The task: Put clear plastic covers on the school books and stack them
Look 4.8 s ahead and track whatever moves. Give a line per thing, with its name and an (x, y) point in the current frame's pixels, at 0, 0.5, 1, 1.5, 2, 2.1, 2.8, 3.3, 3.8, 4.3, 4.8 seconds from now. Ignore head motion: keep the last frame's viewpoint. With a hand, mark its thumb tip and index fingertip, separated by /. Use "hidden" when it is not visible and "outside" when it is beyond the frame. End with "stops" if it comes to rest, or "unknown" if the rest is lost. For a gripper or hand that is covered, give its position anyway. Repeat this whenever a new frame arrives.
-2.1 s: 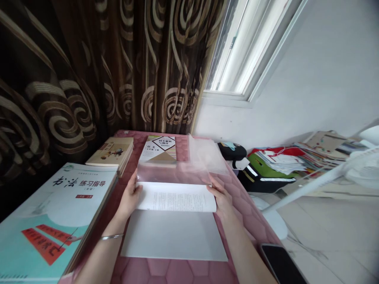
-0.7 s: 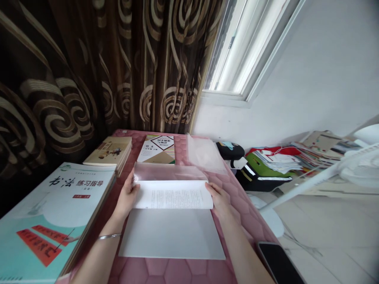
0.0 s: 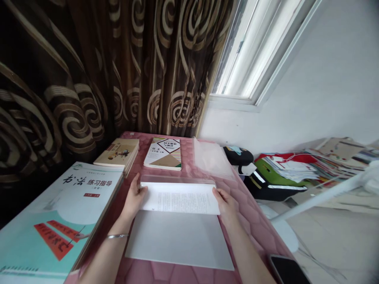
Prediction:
clear plastic book cover: (179, 179) (178, 179) (178, 177) (178, 176) (178, 175) (178, 175) (178, 172) (178, 171) stops
left hand: (148, 187)/(139, 173) (148, 186)/(140, 176) (148, 186)/(144, 176) (148, 188)/(145, 176) (149, 186)/(144, 177) (149, 187)/(144, 178) stops

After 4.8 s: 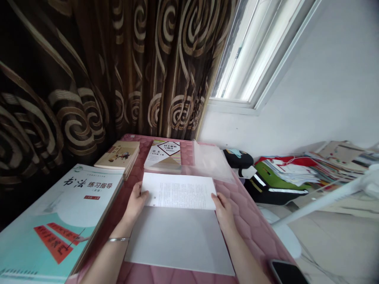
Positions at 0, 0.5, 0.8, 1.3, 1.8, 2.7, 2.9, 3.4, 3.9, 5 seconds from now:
clear plastic book cover: (179, 171) (179, 171) (179, 171) (179, 171) (179, 172) (179, 173) (179, 173) (179, 174) (180, 175) (186, 176)
left hand: (149, 191)/(146, 183) (149, 190)/(146, 184) (150, 188)/(146, 184) (150, 188)/(146, 185) (149, 188)/(147, 185) (150, 187)/(147, 186) (150, 189)/(147, 185) (150, 189)/(147, 184) (149, 190)/(146, 183) (176, 273)/(179, 264)
right hand: (211, 193)/(211, 199) (211, 193)/(211, 200) (211, 193)/(211, 200) (210, 193)/(211, 201) (210, 193)/(212, 201) (210, 193)/(209, 198) (209, 193)/(208, 198) (209, 193)/(209, 199) (209, 193)/(207, 192) (215, 192)/(211, 192)

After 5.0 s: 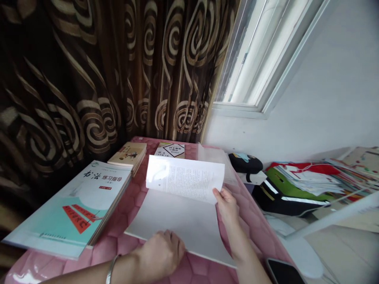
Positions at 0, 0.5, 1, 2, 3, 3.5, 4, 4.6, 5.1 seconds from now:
white school book with a gold circle on its cover: (182, 207) (180, 217) (177, 227) (175, 223) (173, 220) stops
clear plastic book cover: (185, 173) (182, 183) (178, 193) (177, 190) (175, 187) stops

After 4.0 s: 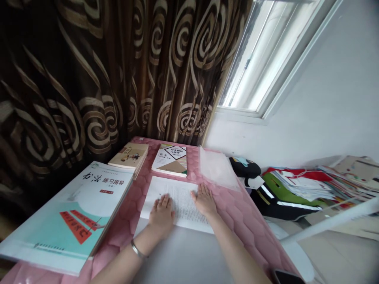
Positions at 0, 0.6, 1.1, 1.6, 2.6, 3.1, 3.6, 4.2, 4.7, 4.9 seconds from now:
left hand: (169, 208)/(169, 196) (174, 215)/(170, 204) (173, 215)/(170, 203) (171, 216)/(171, 203) (199, 217)/(193, 203) (211, 219)/(205, 204) stops
right hand: (192, 192)/(200, 185) (149, 188)/(157, 185) (147, 192)/(154, 189) (150, 180)/(155, 177) (199, 195)/(202, 186) (204, 189)/(211, 188) (208, 201)/(210, 194) (206, 188)/(211, 190) (209, 196)/(211, 196) (199, 192)/(200, 186)

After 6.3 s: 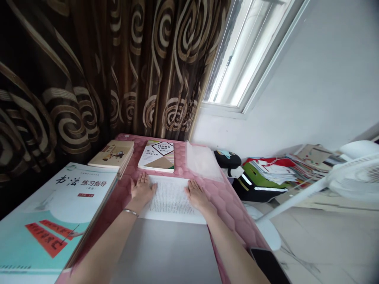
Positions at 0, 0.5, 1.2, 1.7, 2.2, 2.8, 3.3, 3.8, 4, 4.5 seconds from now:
left hand: (154, 183)/(147, 175) (171, 191)/(170, 180) (167, 189)/(164, 177) (147, 198)/(145, 188) (150, 204)/(149, 195) (151, 206)/(149, 194) (151, 205)/(149, 195) (149, 204)/(148, 193) (163, 205)/(157, 193) (196, 208)/(192, 197)
right hand: (186, 188)/(189, 182) (185, 188)/(189, 182) (175, 186)/(180, 180) (184, 188)/(189, 182) (144, 188)/(151, 185) (139, 179)/(146, 179) (138, 179)/(143, 180) (167, 192)/(168, 182) (187, 192)/(185, 185) (195, 188)/(197, 186)

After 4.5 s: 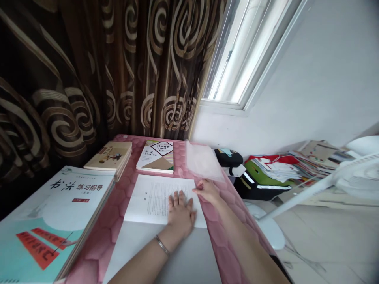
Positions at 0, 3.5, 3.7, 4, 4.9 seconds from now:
white school book with a gold circle on its cover: (165, 226) (181, 214) (181, 214) (181, 212) (156, 214)
clear plastic book cover: (166, 189) (213, 212) (214, 214) (211, 209) (156, 214)
left hand: (195, 211)/(192, 198) (123, 212)/(135, 212) (133, 202)/(135, 198) (134, 202)/(134, 197) (130, 202)/(131, 197)
right hand: (194, 189)/(197, 187) (217, 206)/(217, 206) (217, 207)/(216, 208) unknown

